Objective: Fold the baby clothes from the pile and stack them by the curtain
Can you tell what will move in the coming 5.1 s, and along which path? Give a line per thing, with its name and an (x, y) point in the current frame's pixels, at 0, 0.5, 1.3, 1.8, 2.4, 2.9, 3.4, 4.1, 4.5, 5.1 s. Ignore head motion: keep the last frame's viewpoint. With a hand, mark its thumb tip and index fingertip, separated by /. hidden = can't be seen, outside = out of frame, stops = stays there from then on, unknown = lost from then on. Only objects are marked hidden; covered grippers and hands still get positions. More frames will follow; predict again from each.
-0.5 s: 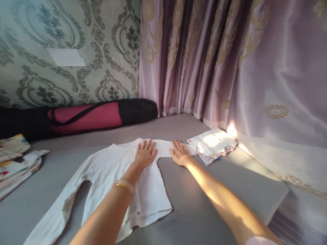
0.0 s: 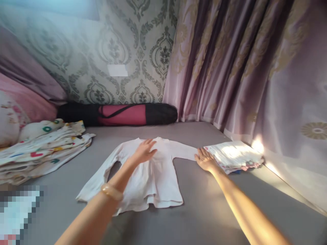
white long-sleeved baby shirt: (148, 171) (148, 171) (142, 170) (142, 167) (145, 166) (144, 166) (144, 166) (147, 170) (146, 170) (147, 173)
left hand: (156, 150)/(156, 142) (97, 170)/(88, 175) (82, 161)/(77, 162) (76, 152)/(72, 156) (74, 158)/(73, 158) (117, 153)/(116, 148) (86, 161)/(81, 156) (116, 209)/(116, 194) (114, 200)/(116, 196) (100, 206)/(113, 194)
right hand: (197, 156)/(198, 150) (176, 145)/(175, 141) (135, 149)/(133, 148) (122, 147)/(125, 143) (119, 150)/(123, 143) (122, 149)/(123, 142) (122, 147)/(125, 141) (179, 200)/(176, 192) (176, 198)/(175, 192) (193, 199)/(182, 198)

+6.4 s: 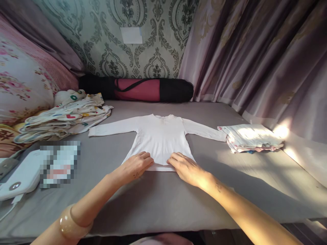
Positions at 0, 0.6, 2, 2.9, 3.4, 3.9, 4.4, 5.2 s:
left hand: (153, 163)/(151, 168) (160, 148)/(158, 137) (187, 146)/(184, 137) (201, 181)/(197, 162) (134, 135)/(134, 141) (136, 130)/(133, 132) (134, 128)/(133, 130) (156, 147)/(157, 140)
right hand: (178, 164)/(169, 168) (163, 145)/(163, 136) (197, 132)/(192, 132) (175, 139)/(176, 132) (183, 163)/(179, 159) (141, 136)/(141, 131) (135, 143)/(138, 133) (162, 145)/(159, 139)

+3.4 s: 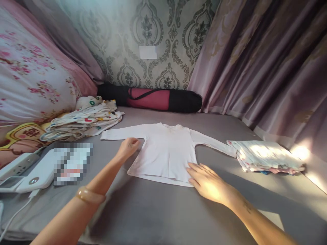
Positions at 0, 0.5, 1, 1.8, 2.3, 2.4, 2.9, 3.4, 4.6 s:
left hand: (142, 143)/(142, 148) (144, 137)/(141, 139) (142, 135)/(141, 137) (163, 156)/(163, 149) (156, 171)/(158, 156) (154, 173)/(156, 158) (137, 173)/(146, 165) (172, 173)/(173, 159) (161, 144)/(160, 137)
right hand: (190, 176)/(185, 172) (149, 144)/(149, 139) (142, 150)/(146, 140) (169, 154)/(166, 148) (178, 182)/(173, 168) (181, 189)/(175, 172) (204, 214)/(191, 197) (179, 171)/(176, 158) (222, 138)/(221, 135)

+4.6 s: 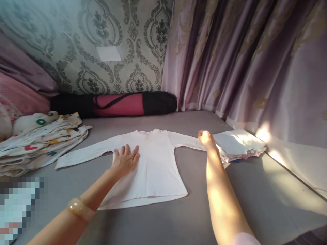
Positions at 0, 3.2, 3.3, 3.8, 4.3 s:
left hand: (137, 156)/(137, 147) (137, 134)/(137, 134) (137, 134)/(137, 134) (132, 139)/(134, 134) (123, 137)/(122, 135)
right hand: (199, 135)/(198, 132) (163, 128)/(162, 126) (163, 129)/(163, 127) (157, 135)/(164, 130) (136, 142)/(138, 136)

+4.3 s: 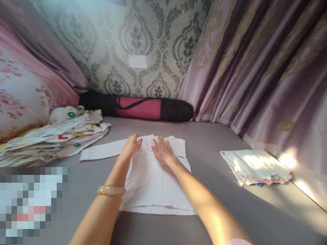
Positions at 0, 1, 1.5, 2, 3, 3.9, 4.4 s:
left hand: (141, 139)/(139, 137) (93, 150)/(82, 153) (93, 131)/(92, 129) (105, 118)/(104, 118) (141, 146)/(144, 140) (146, 145)/(144, 139) (151, 149)/(148, 143)
right hand: (153, 147)/(154, 140) (142, 143)/(141, 141) (132, 144)/(137, 138) (127, 146)/(136, 138) (168, 143)/(165, 134) (180, 143)/(177, 139) (164, 144)/(169, 138)

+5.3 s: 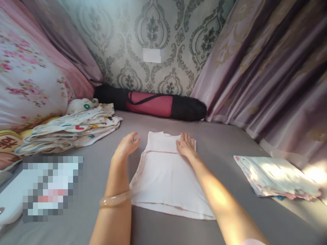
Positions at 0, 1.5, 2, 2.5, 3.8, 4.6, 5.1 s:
left hand: (138, 138)/(137, 134) (140, 141)/(139, 138) (143, 140)/(143, 137) (155, 148)/(157, 145) (163, 222)/(175, 206) (123, 202)/(139, 196) (129, 190)/(140, 191)
right hand: (177, 140)/(181, 134) (145, 141)/(149, 133) (147, 140)/(149, 133) (178, 144)/(184, 138) (206, 225)/(192, 206) (220, 220)/(202, 206) (221, 210)/(201, 202)

